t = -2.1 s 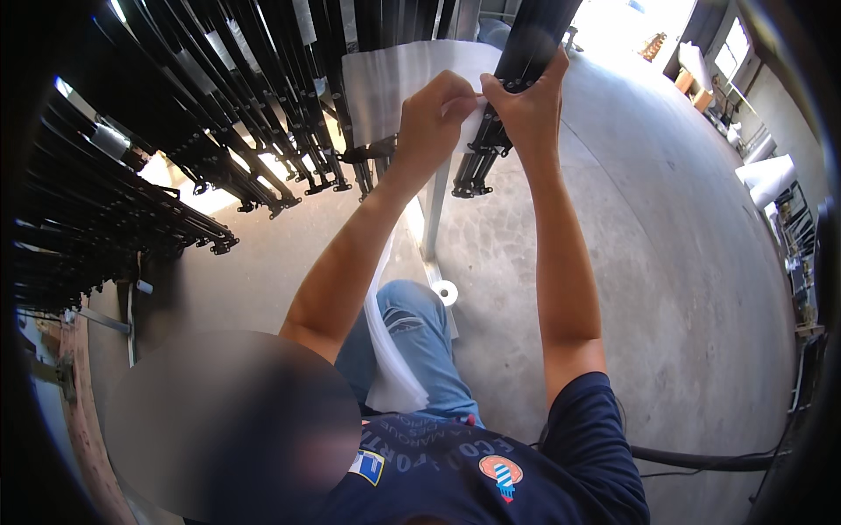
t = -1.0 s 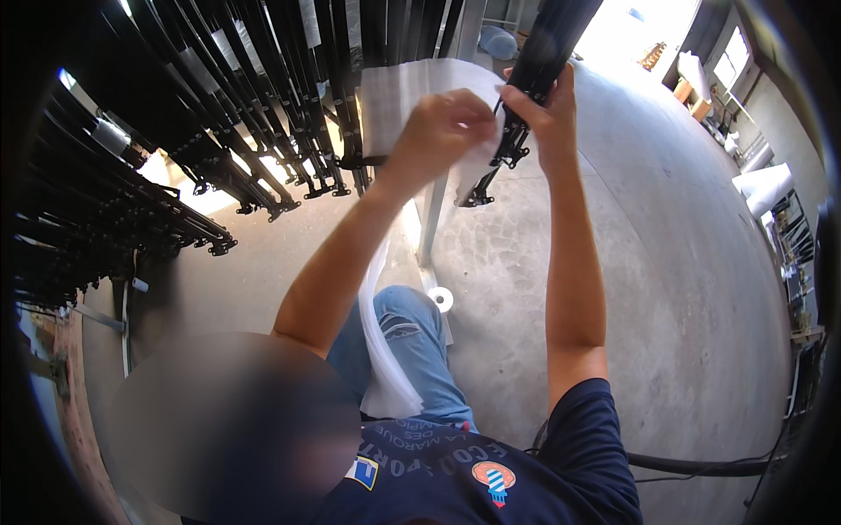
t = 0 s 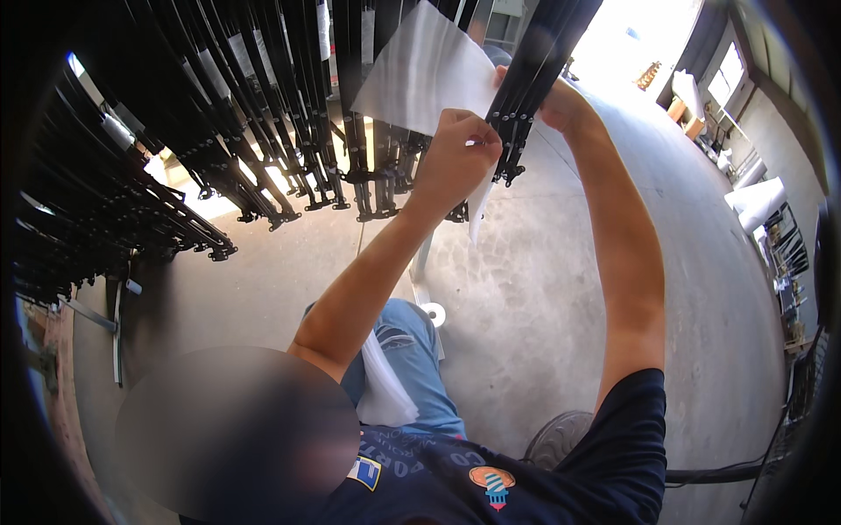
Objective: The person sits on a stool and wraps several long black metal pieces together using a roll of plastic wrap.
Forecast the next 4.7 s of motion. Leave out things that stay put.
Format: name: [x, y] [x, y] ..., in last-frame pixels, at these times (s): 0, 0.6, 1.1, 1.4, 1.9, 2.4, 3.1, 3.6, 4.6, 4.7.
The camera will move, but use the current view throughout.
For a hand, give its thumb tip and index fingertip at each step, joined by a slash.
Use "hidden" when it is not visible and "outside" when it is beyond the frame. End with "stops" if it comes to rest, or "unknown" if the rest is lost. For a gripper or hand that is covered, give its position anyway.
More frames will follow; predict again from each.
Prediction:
bundle of long black metal pieces: [536, 63] [541, 81] [517, 74] [503, 75] [484, 78] [524, 78] stops
white foam sheet: [428, 81] [428, 99] [408, 91] [396, 95] [379, 98] [375, 100] [416, 86] [449, 74] [535, 166] [536, 165]
left hand: [494, 147]/[493, 145] [505, 180]/[516, 160] [512, 168]/[452, 124] [502, 160]/[450, 111] [486, 160]/[435, 116] [437, 171]/[421, 153] [464, 129]/[459, 128] [462, 114]/[465, 110] [479, 108]/[477, 111] [478, 109]/[477, 111]
right hand: [511, 65]/[498, 69] [526, 105]/[518, 92] [503, 98]/[494, 84] [492, 92]/[484, 86] [470, 125]/[463, 98] [481, 141]/[470, 119] [515, 130]/[497, 91] [532, 140]/[534, 129] [529, 129]/[527, 123] [530, 128]/[527, 122]

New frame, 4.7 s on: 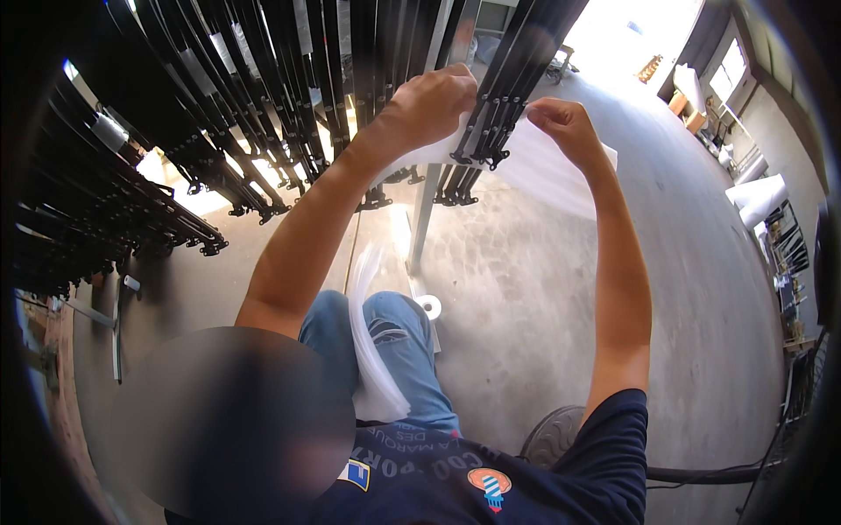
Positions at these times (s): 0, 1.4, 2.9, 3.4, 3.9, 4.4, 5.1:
bundle of long black metal pieces: [523, 60] [506, 64] [503, 68] [502, 69] [498, 71] stops
white foam sheet: [532, 155] [441, 148] [453, 86] [448, 85] stops
left hand: [472, 97]/[470, 99] [451, 115]/[449, 118] [458, 145]/[444, 136] [465, 150]/[458, 142] [482, 181]/[484, 159] [483, 164]/[481, 148] [478, 170]/[479, 166]
right hand: [526, 116]/[524, 111] [497, 108]/[490, 88] [469, 112]/[467, 94] [466, 111]/[465, 96] [474, 107]/[465, 92] [498, 121]/[467, 86] [489, 134]/[465, 95]

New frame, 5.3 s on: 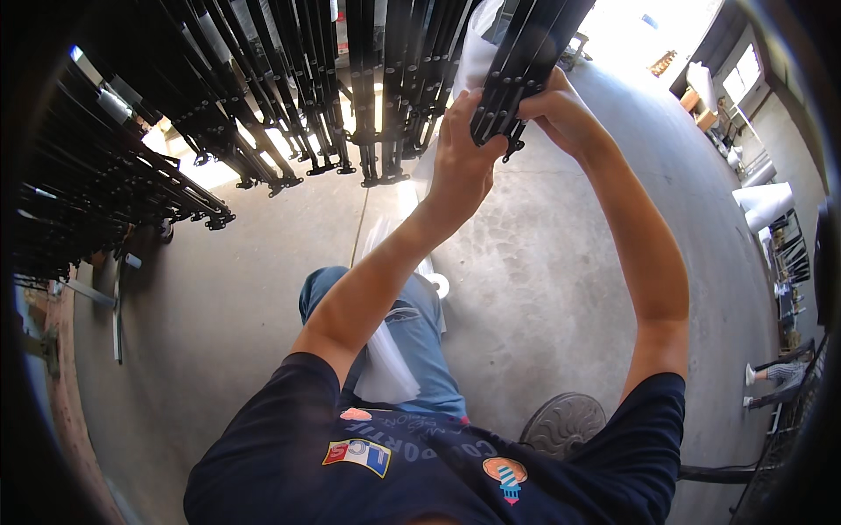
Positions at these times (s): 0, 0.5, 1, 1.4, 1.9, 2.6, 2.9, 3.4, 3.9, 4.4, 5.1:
bundle of long black metal pieces: [526, 50] [522, 53] [521, 53] [514, 48] [520, 41] [533, 35] [526, 35] [513, 33] [576, 22] [586, 36] [577, 51]
white foam sheet: [472, 63] [470, 69] [468, 69] [464, 71] [462, 79] [467, 81] [466, 83] [456, 103] [482, 56] [498, 108] [477, 125]
left hand: [498, 146]/[498, 146] [501, 147]/[500, 147] [498, 142]/[498, 142] [470, 143]/[461, 109] [449, 158]/[442, 153] [497, 164]/[487, 161] [513, 147]/[513, 141] [485, 163]/[487, 158] [494, 103]/[490, 95] [501, 101]/[505, 89] [498, 98]/[495, 90]
right hand: [517, 113]/[493, 69] [510, 121]/[506, 68] [504, 118]/[508, 69] [513, 126]/[497, 71] [495, 95]/[491, 77] [492, 89]/[486, 65] [483, 85]/[480, 64] [472, 82]/[472, 64] [508, 98]/[515, 71] [511, 126]/[538, 99] [526, 112]/[546, 71]

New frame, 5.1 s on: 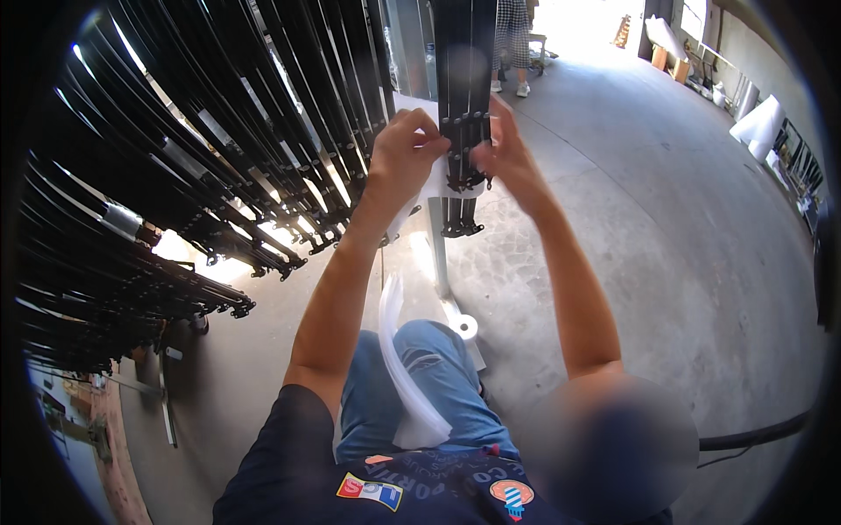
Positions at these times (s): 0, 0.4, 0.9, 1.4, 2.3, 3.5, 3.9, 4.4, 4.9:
bundle of long black metal pieces: [464, 76] [464, 76] [464, 76] [464, 76] [464, 76] [465, 80] [458, 81] [461, 89] [443, 92]
white foam sheet: [434, 173] [431, 167] [514, 151] [519, 158] [527, 149] [437, 189] [432, 184] [433, 145] [416, 127]
left hand: [444, 141]/[438, 135] [436, 142]/[429, 142] [430, 141]/[423, 141] [442, 140]/[439, 137] [461, 147]/[450, 140] [451, 150]/[441, 147] [448, 151]/[439, 147] [442, 174]/[426, 174] [467, 178]/[457, 173]
right hand: [472, 145]/[480, 98] [500, 127]/[493, 121] [499, 115]/[506, 120] [496, 121]/[494, 127] [508, 107]/[508, 111] [489, 138]/[483, 122] [464, 133]/[458, 119] [461, 134]/[459, 117] [445, 131]/[443, 112]

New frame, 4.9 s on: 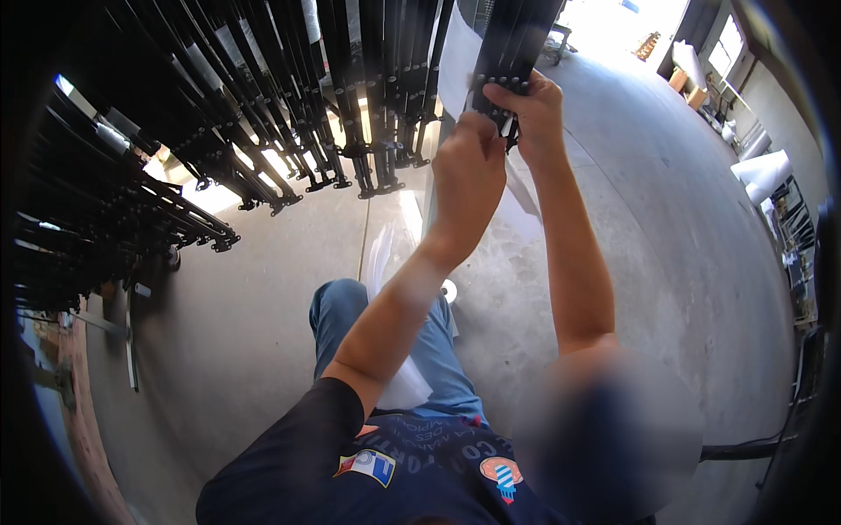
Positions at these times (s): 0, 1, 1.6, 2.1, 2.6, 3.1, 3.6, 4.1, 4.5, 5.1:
bundle of long black metal pieces: [510, 50] [501, 40] [486, 48] [510, 55] [554, 51] [527, 49] [511, 50] [499, 43] [466, 136] [459, 163]
white foam sheet: [457, 79] [450, 98] [473, 139] [480, 145] [515, 122] [512, 90] [496, 92] [485, 99] [459, 152] [455, 172]
left hand: [498, 140]/[489, 133] [498, 144]/[476, 120] [485, 139]/[449, 108] [444, 135]/[436, 120] [503, 133]/[500, 118] [541, 156]/[543, 120] [510, 136]/[513, 110] [510, 118]/[490, 81] [499, 111]/[489, 88] [491, 115]/[481, 94]
right hand: [484, 90]/[487, 71] [474, 93]/[474, 81] [491, 138]/[498, 125] [490, 146]/[489, 117] [518, 151]/[515, 128] [519, 144]/[508, 141] [512, 121]/[490, 115] [503, 106]/[479, 102] [494, 96]/[472, 90] [525, 147]/[510, 139]

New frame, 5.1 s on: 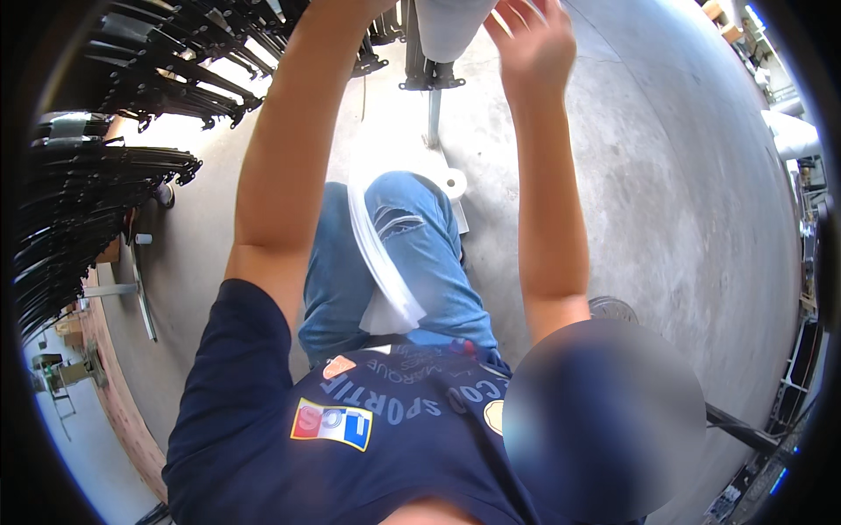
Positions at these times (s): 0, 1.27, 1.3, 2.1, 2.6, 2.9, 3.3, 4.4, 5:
bundle of long black metal pieces: [451, 16] outside outside hidden hidden hidden hidden hidden hidden
white foam sheet: [447, 29] outside outside outside outside outside outside outside outside
roll of clear plastic wrap: [451, 182] [607, 99] [616, 86] hidden hidden hidden hidden hidden hidden
right hand: [550, 12]/[529, 2] [643, 128]/[585, 79] [653, 125]/[589, 69] unknown

